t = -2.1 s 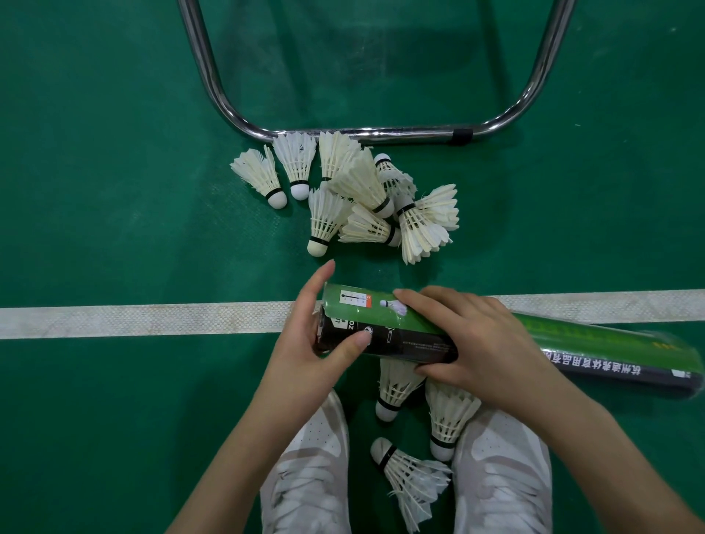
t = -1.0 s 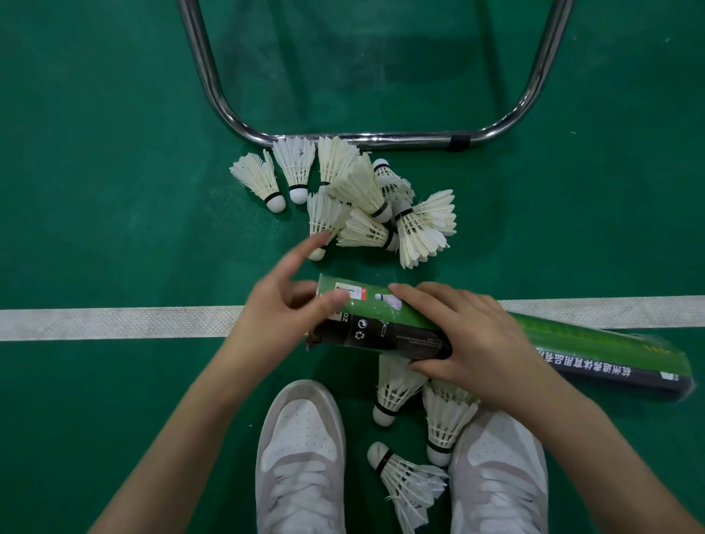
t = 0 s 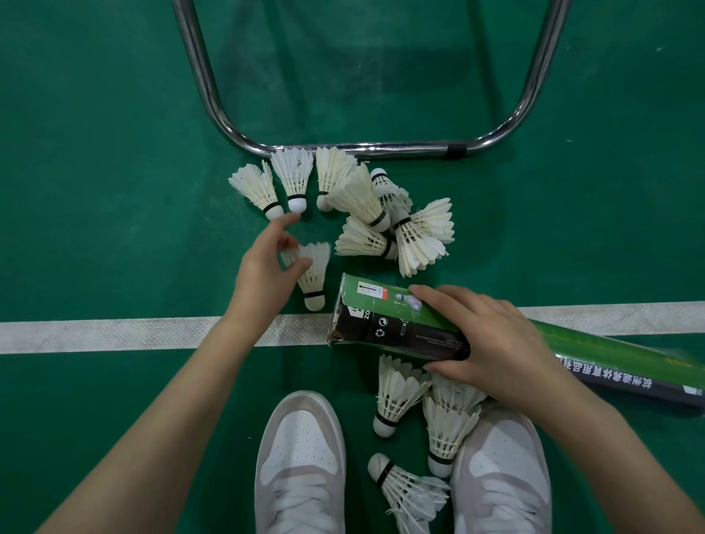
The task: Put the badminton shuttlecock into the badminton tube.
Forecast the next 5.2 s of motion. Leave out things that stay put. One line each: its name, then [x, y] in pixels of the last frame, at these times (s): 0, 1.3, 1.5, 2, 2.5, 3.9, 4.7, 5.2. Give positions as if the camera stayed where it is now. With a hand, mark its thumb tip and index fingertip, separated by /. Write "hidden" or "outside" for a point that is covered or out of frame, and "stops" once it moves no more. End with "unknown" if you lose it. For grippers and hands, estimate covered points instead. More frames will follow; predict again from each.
white feather shuttlecock: [311, 274] [329, 313] [324, 330] hidden hidden hidden hidden hidden
white feather shuttlecock: [365, 240] [365, 240] [365, 240] [365, 240] [365, 240] [365, 240] [332, 265] [320, 306]
left hand: [309, 259]/[297, 215] [339, 326]/[330, 289] [367, 351]/[339, 286] [360, 354]/[333, 276] [383, 358]/[336, 260] [349, 256]/[334, 213] [310, 264]/[290, 235] [299, 307]/[284, 267]
right hand: [419, 364]/[407, 281] [421, 390]/[405, 301] [420, 391]/[405, 303] [420, 393]/[403, 303] [417, 392]/[399, 304] [430, 358]/[421, 274] [426, 361]/[417, 277] [425, 366]/[416, 283]

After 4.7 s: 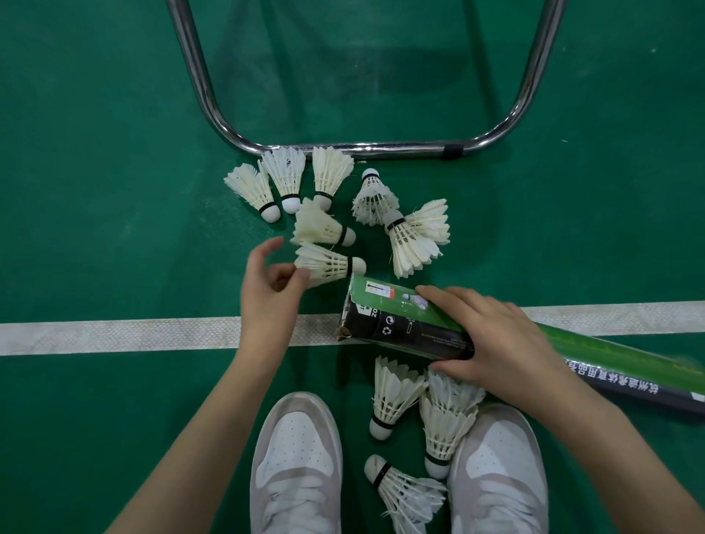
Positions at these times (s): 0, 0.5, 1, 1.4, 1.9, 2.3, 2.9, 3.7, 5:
green and black shuttlecock tube: [524, 350] [520, 353] [519, 356] [518, 357] [517, 357] [515, 358] stops
white feather shuttlecock: [327, 265] [314, 307] [334, 319] [331, 325] hidden hidden hidden hidden hidden
white feather shuttlecock: [321, 227] [321, 227] [321, 227] [321, 227] [321, 227] [321, 227] [321, 227] [321, 227] [284, 302]
left hand: [306, 265]/[285, 235] [294, 308]/[278, 268] [360, 330]/[335, 280] [375, 343]/[342, 268] [368, 344]/[350, 271] [381, 343]/[352, 263] [382, 350]/[346, 255] [308, 259]/[286, 215] [262, 293]/[237, 250]
right hand: [422, 363]/[413, 277] [421, 368]/[411, 284] [417, 376]/[405, 291] [421, 386]/[409, 301] [421, 387]/[407, 304] [420, 387]/[405, 303] [416, 394]/[402, 305] [406, 375]/[396, 287] [410, 377]/[398, 291]

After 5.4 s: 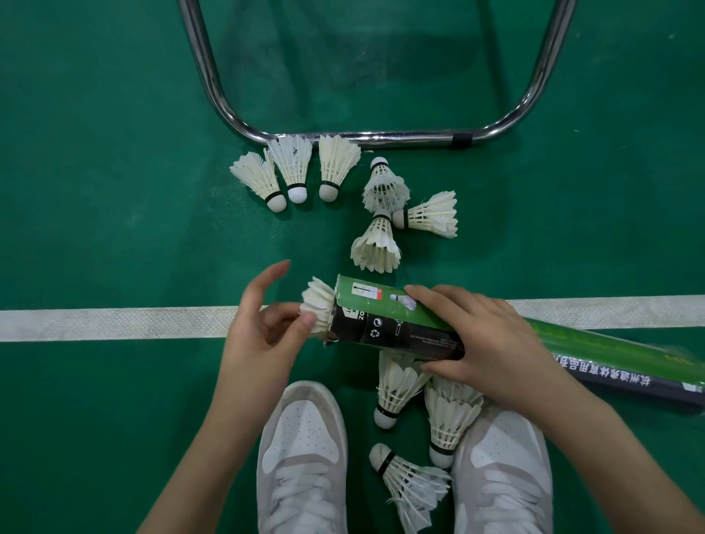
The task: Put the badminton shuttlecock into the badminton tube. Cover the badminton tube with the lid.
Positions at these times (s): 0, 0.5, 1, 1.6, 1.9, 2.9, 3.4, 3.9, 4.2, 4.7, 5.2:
green and black shuttlecock tube: [518, 346] [522, 349] [520, 348] [520, 348] [520, 346] [522, 349] [516, 337] [464, 241] [422, 9] hidden hidden
white feather shuttlecock: [318, 306] [331, 313] [329, 313] hidden hidden hidden hidden hidden hidden hidden hidden
left hand: [313, 312]/[296, 262] [372, 341]/[332, 262] [365, 334]/[330, 247] [370, 329]/[338, 242] [387, 338]/[338, 235] [380, 336]/[358, 240] [388, 319]/[318, 239] [367, 209]/[274, 156] outside unknown
right hand: [417, 369]/[404, 282] [422, 380]/[410, 293] [422, 383]/[410, 293] [420, 377]/[409, 292] [422, 373]/[411, 288] [424, 378]/[411, 292] [418, 363]/[408, 277] [392, 280]/[387, 163] [381, 152]/outside unknown

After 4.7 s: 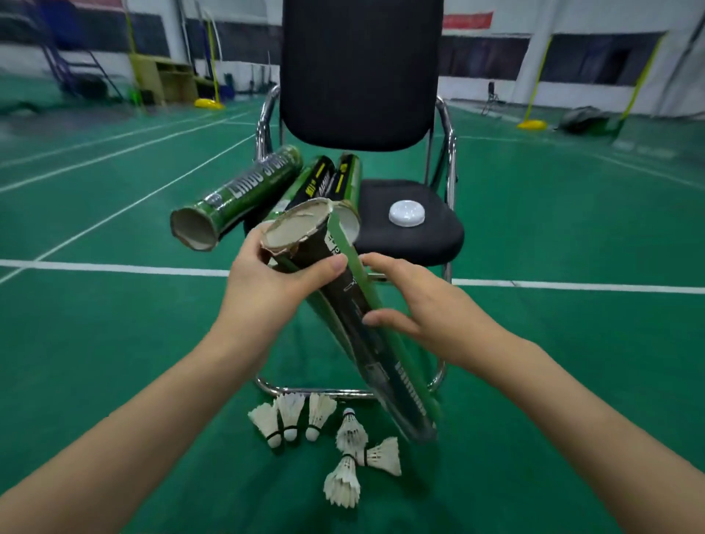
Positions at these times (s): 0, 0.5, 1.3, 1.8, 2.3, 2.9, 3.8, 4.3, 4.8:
green and black shuttlecock tube: [355, 319] [368, 256] [381, 268] [375, 278] [372, 290] [369, 312] [389, 338] [445, 369] [476, 369]
white plastic tube lid: [407, 211] [407, 211] [409, 212] [412, 193] [410, 176] [392, 185] [405, 238] [471, 285] [486, 272]
left hand: [347, 263]/[310, 228] [383, 174]/[340, 138] [401, 206]/[370, 173] [404, 217]/[371, 181] [399, 225]/[368, 190] [412, 240]/[379, 204] [425, 272]/[402, 234] [495, 334]/[469, 275] [510, 316]/[482, 267]
right hand: [359, 315]/[358, 252] [400, 220]/[403, 206] [396, 216]/[417, 194] [392, 206]/[412, 175] [397, 201]/[408, 151] [407, 197]/[364, 164] [413, 257]/[381, 218] [445, 251]/[439, 240] [489, 248]/[474, 247]

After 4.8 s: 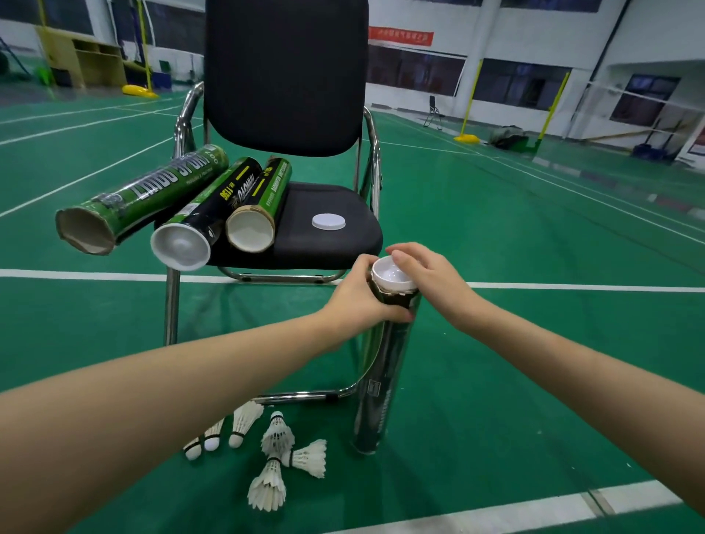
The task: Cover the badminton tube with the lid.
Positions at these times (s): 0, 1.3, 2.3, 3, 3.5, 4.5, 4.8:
green and black shuttlecock tube: [382, 366] [386, 402] [382, 406] [377, 417] [371, 424] [366, 425] [378, 367]
white plastic tube lid: [393, 274] [389, 323] [384, 329] [376, 360] [366, 374] [366, 377] [385, 340]
left hand: [411, 315]/[390, 270] [394, 328]/[391, 299] [394, 337]/[390, 303] [373, 317]/[373, 329] [362, 330]/[363, 339] [362, 333]/[386, 361] [378, 294]/[399, 315]
right hand: [395, 253]/[384, 251] [399, 302]/[377, 300] [393, 308]/[377, 312] [374, 323]/[362, 337] [361, 337]/[363, 348] [361, 342]/[361, 352] [377, 301]/[378, 309]

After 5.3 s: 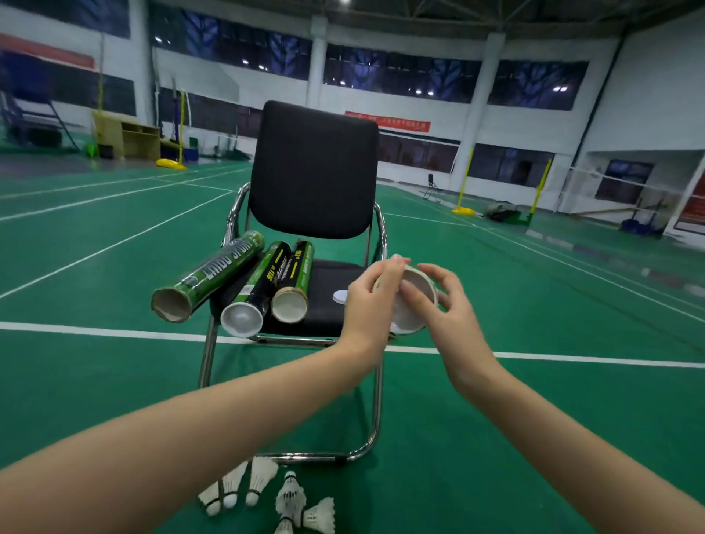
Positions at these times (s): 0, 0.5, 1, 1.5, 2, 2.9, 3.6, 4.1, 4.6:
green and black shuttlecock tube: [403, 302] [309, 266] [263, 249] [240, 257] [232, 267] [252, 282] stops
white plastic tube lid: [408, 301] [309, 292] [253, 269] [229, 283] [217, 293] [238, 317] stops
green tube with silver lettering: [208, 275] [208, 275] [219, 261] [193, 276] [193, 276] [193, 276] [203, 272] [200, 266] [196, 242]
black tube with white cap: [257, 287] [257, 287] [257, 287] [257, 287] [259, 294] [283, 290] stops
open green and black tube with yellow print: [294, 281] [294, 281] [294, 281] [294, 281] [291, 272] [309, 274] stops
left hand: [398, 258]/[417, 265] [310, 256]/[316, 250] [196, 286]/[206, 271] [230, 298]/[211, 268] [202, 285]/[207, 266] [228, 310]/[227, 298] [193, 305]/[191, 285] [180, 289]/[193, 274] [142, 247]/[143, 239]
right hand: [397, 283]/[411, 262] [289, 302]/[309, 253] [246, 280]/[259, 237] [220, 294]/[230, 250] [233, 317]/[248, 259] [277, 307]/[290, 285] [275, 310]/[290, 286] [269, 319]/[287, 287] [252, 303]/[271, 269]

